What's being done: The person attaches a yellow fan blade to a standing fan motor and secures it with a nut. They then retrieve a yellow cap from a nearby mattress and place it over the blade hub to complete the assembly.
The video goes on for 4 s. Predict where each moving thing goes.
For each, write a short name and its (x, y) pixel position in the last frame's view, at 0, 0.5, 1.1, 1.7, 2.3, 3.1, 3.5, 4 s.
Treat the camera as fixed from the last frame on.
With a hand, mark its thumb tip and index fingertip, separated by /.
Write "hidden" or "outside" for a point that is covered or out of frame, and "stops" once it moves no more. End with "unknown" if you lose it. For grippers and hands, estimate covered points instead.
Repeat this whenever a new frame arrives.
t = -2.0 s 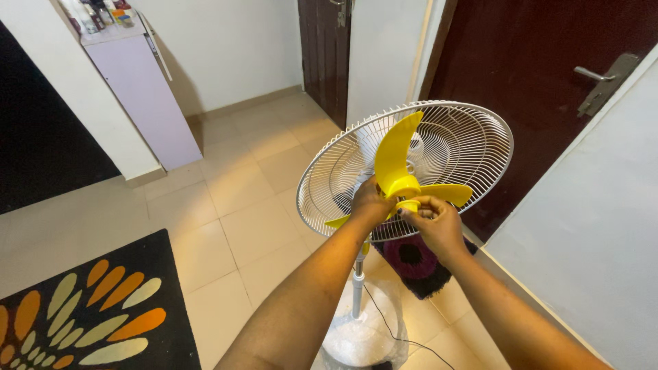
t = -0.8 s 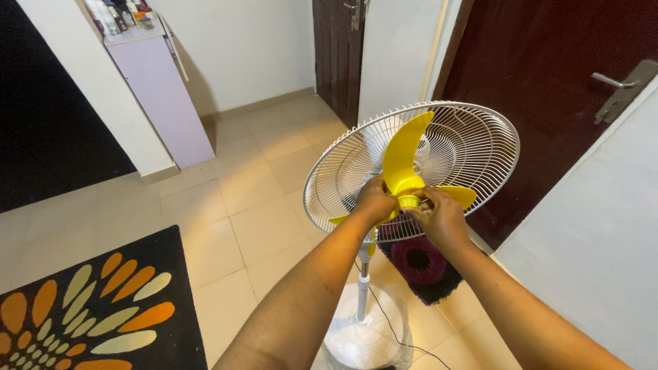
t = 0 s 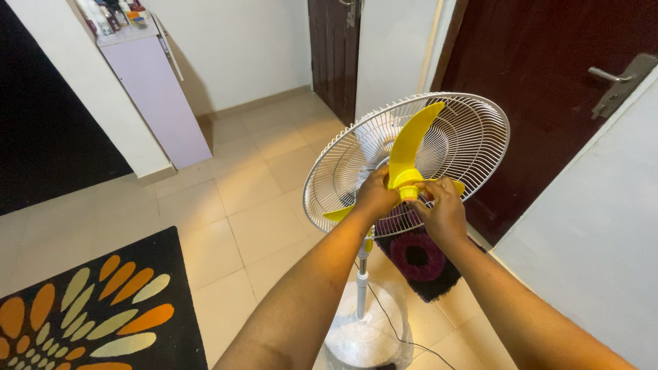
yellow three-blade fan propeller: (406, 180) (420, 183) (418, 187) (412, 187) (414, 184) (401, 189) stops
yellow hub cap nut: (408, 192) (427, 204) (429, 206) (423, 203) (418, 208) hidden hidden hidden
left hand: (399, 192)/(399, 168) (414, 187)/(411, 175) (403, 182)/(413, 180) (397, 183)/(408, 180) (411, 165)/(428, 138) (382, 138)/(391, 121) (415, 216)/(408, 190) (403, 191)/(384, 179)
right hand: (408, 203)/(420, 188) (432, 198)/(431, 190) (428, 178)/(415, 194) (429, 178)/(411, 191) (418, 182)/(403, 195) (408, 187)/(411, 198) (416, 184)/(409, 204) (407, 180)/(403, 202)

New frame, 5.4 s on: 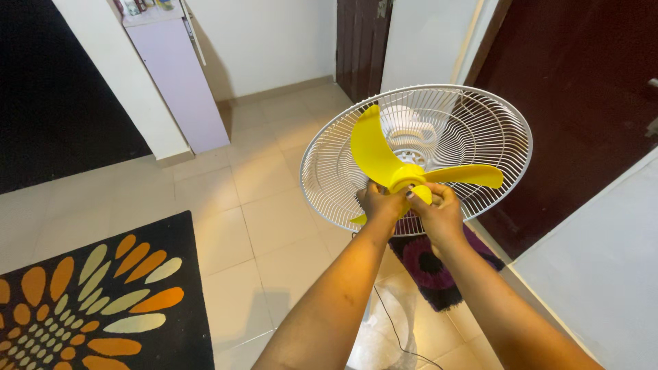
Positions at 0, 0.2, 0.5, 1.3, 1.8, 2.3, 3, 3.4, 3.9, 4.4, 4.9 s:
yellow three-blade fan propeller: (406, 177) (406, 178) (406, 177) (409, 174) (409, 172) (414, 172) (409, 167) (416, 171) (421, 175) (422, 171) (421, 169)
yellow hub cap nut: (422, 193) (425, 195) (420, 195) (417, 198) (413, 205) (413, 204) (420, 208) (425, 204) (426, 200) stops
left hand: (411, 190)/(382, 177) (408, 188)/(382, 186) (406, 186)/(400, 189) (409, 184)/(406, 185) (405, 183)/(390, 184) (401, 181)/(392, 166) (401, 175)/(397, 159) (403, 178)/(402, 160) (423, 185)/(417, 163) (423, 176)/(414, 164) (425, 175)/(421, 155)
right hand: (411, 194)/(421, 186) (416, 199)/(427, 187) (414, 200)/(429, 186) (414, 207)/(427, 190) (412, 185)/(408, 191) (418, 183)/(406, 191) (423, 189)/(410, 192) (429, 188)/(423, 188) (435, 183)/(430, 181) (437, 190)/(426, 181) (438, 188)/(429, 183)

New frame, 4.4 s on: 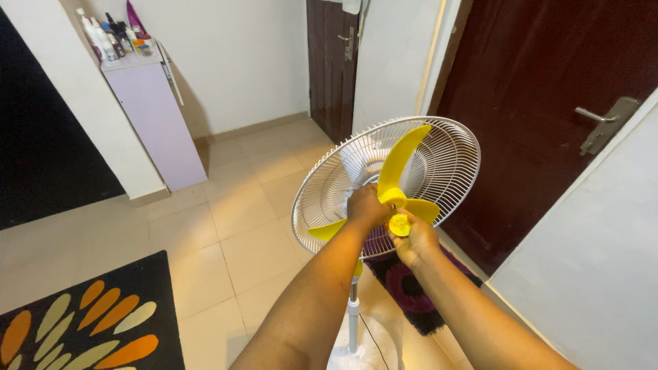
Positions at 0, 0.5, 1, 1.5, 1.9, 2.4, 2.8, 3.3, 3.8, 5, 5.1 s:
right hand: (409, 215)/(398, 208) (409, 214)/(401, 210) (406, 214)/(398, 209) (401, 217)/(402, 215) (402, 217)/(401, 216) (404, 218)/(405, 217) (398, 225)/(404, 214) (389, 228)/(395, 220) (385, 224)/(390, 211) (392, 218)/(411, 210) (392, 221)/(406, 219)

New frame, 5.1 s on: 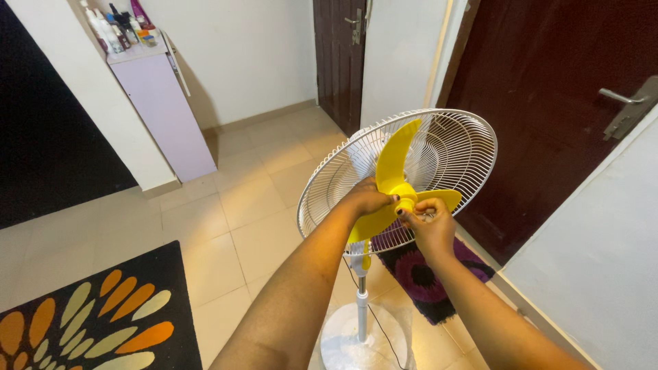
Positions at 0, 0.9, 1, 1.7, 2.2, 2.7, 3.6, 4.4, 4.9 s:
right hand: (403, 211)/(418, 209) (395, 208)/(410, 201) (395, 207)/(410, 201) (396, 213)/(404, 199) (414, 201)/(405, 201) (414, 198)/(404, 201) (419, 199)/(403, 205) (418, 197)/(414, 207) (418, 201)/(401, 204)

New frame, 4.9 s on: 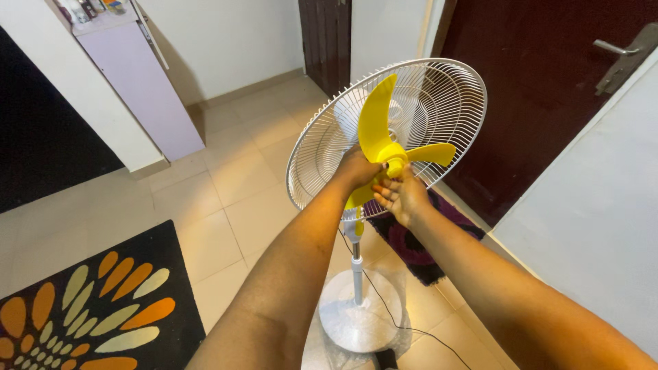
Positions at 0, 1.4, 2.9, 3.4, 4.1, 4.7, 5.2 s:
right hand: (407, 167)/(391, 172) (396, 160)/(392, 165) (400, 167)/(390, 170) (392, 165)/(389, 166) (405, 165)/(387, 169) (391, 165)/(394, 165) (392, 158)/(388, 162)

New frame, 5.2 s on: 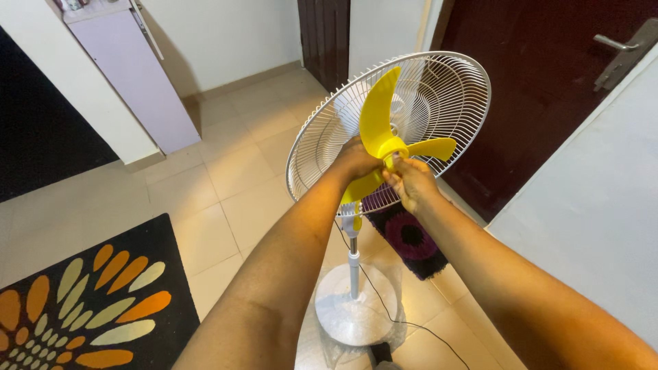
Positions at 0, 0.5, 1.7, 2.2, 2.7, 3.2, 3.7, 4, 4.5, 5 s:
right hand: (395, 154)/(390, 157) (399, 155)/(388, 160) (407, 164)/(400, 170) (397, 169)/(406, 170) (402, 166)/(391, 170) (398, 179)/(404, 168) (396, 161)/(381, 172) (395, 160)/(402, 164) (392, 167)/(407, 159) (407, 164)/(410, 170)

